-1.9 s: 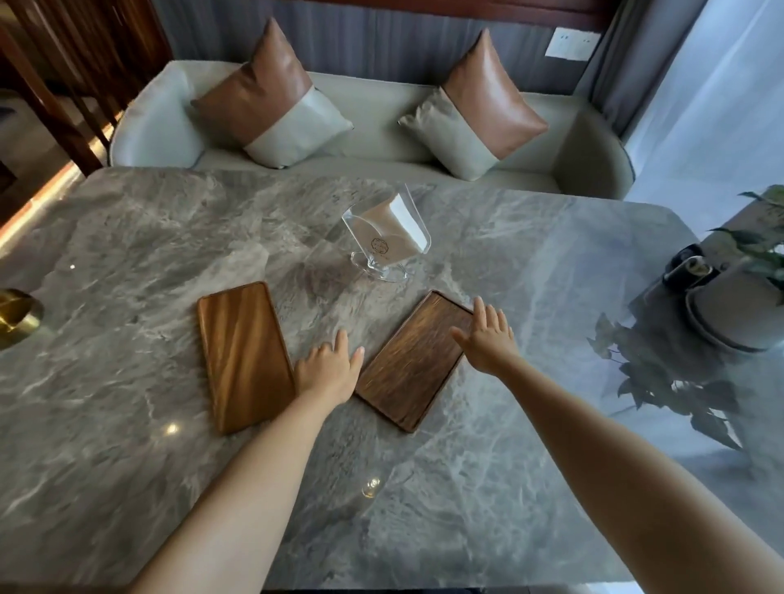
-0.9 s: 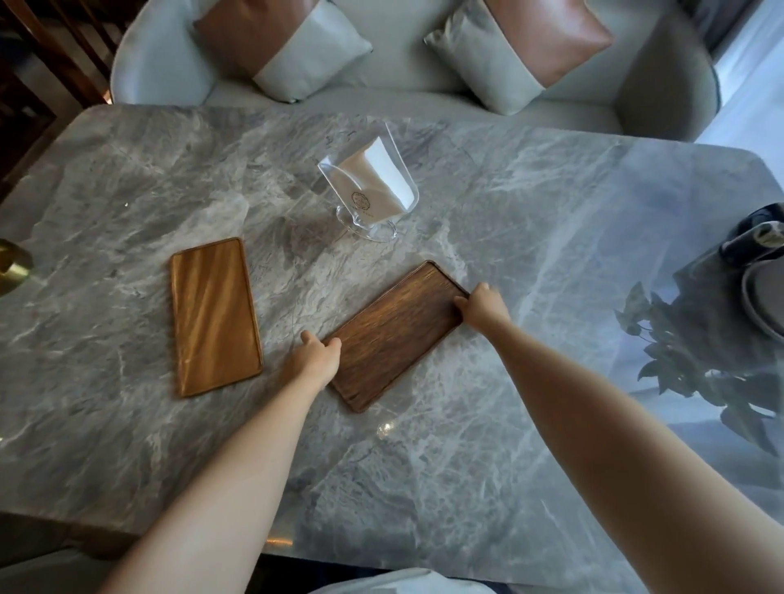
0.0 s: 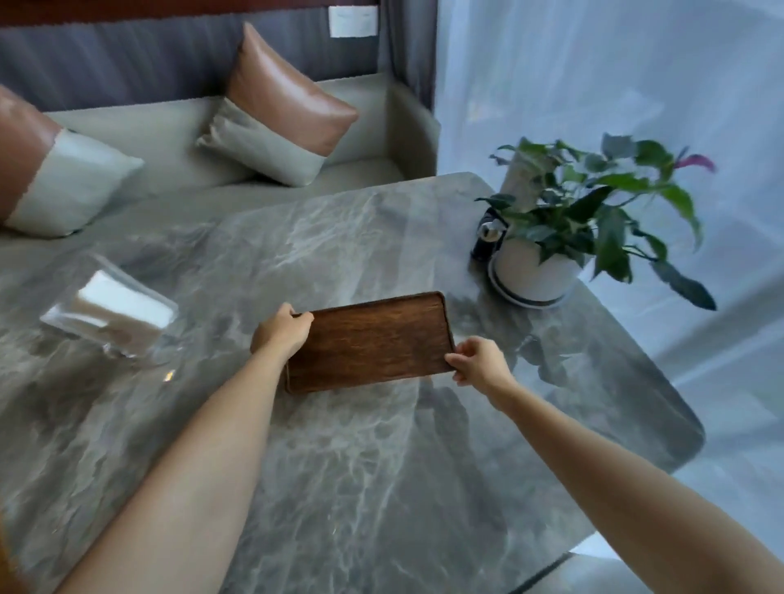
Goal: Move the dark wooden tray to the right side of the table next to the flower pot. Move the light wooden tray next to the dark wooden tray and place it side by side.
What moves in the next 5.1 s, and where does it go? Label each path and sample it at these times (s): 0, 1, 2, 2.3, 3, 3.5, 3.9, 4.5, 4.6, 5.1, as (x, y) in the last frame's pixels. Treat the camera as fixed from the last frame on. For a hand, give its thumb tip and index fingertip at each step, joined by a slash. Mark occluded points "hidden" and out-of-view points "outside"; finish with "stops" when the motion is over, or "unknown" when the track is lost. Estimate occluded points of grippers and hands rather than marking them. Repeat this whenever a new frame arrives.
dark wooden tray: (370, 342) (477, 318) (468, 305) stops
left hand: (306, 314)/(293, 322) (447, 265)/(441, 254) (438, 268)/(428, 242) (368, 264)/(360, 230) outside outside outside outside outside outside
right hand: (448, 356)/(455, 358) (500, 365)/(509, 372) (500, 334)/(511, 354) (443, 296)/(467, 277) (20, 340)/(60, 260) outside outside/(37, 549) (16, 591)/outside (24, 589)/outside (14, 513)/outside

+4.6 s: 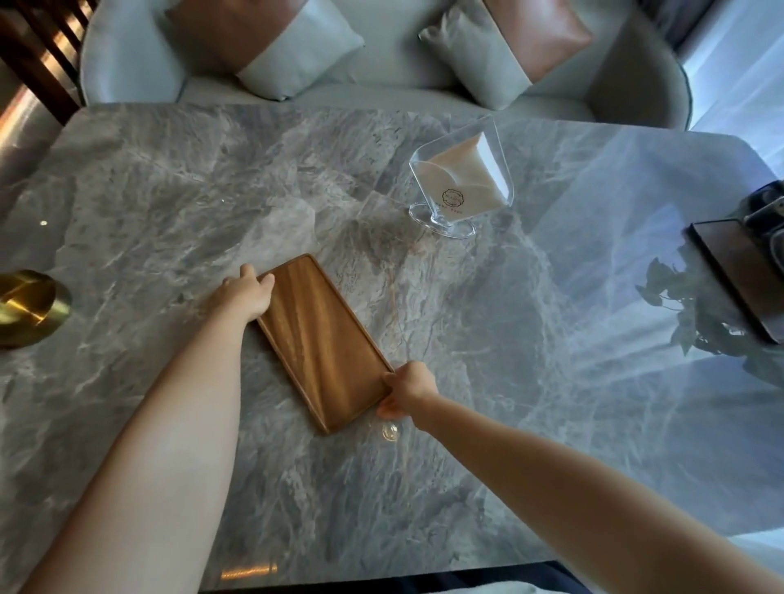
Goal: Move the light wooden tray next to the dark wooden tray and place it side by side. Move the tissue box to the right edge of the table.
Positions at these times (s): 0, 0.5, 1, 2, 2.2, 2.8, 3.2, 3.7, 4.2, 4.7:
light wooden tray: (322, 343) (349, 287) (552, 175) (698, 283) (692, 289) (701, 288) (709, 286) stops
left hand: (265, 273)/(244, 278) (268, 203)/(247, 214) (485, 58)/(450, 75) (657, 214)/(636, 213) (648, 224)/(629, 223) (651, 228)/(631, 222) (662, 222)/(649, 199) (626, 132)/(624, 79) (472, 154)/(451, 94) (451, 185)/(446, 128)
right hand: (387, 376)/(384, 389) (435, 314)/(435, 325) (640, 222)/(644, 231) (762, 330)/(769, 335) (755, 338)/(764, 339) (769, 338)/(770, 335) (781, 323)/outside (707, 181)/(747, 152) (502, 171)/(542, 110) (479, 194)/(505, 144)

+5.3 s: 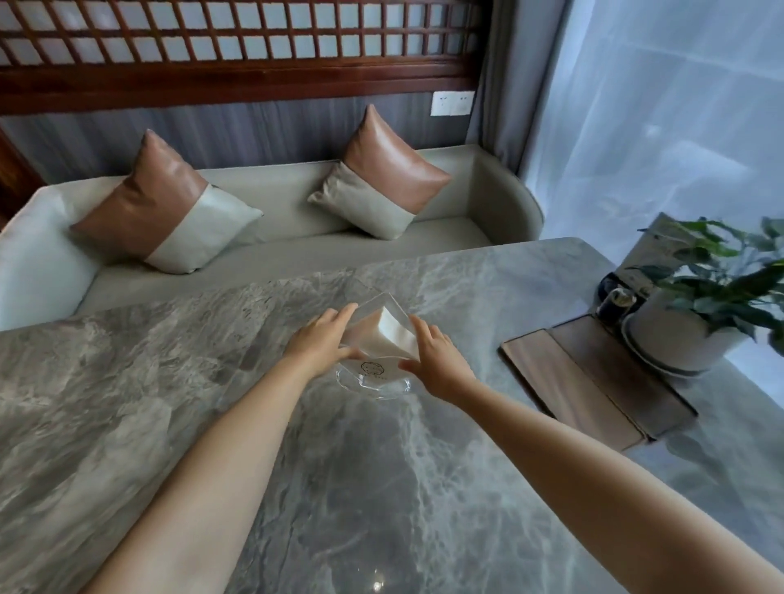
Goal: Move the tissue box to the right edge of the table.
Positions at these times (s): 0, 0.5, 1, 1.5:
clear acrylic tissue holder: (380, 347) (589, 326) outside outside
left hand: (365, 352)/(354, 299) (589, 328)/(573, 268) outside outside
right hand: (399, 359)/(411, 312) (632, 349)/(652, 296) outside outside

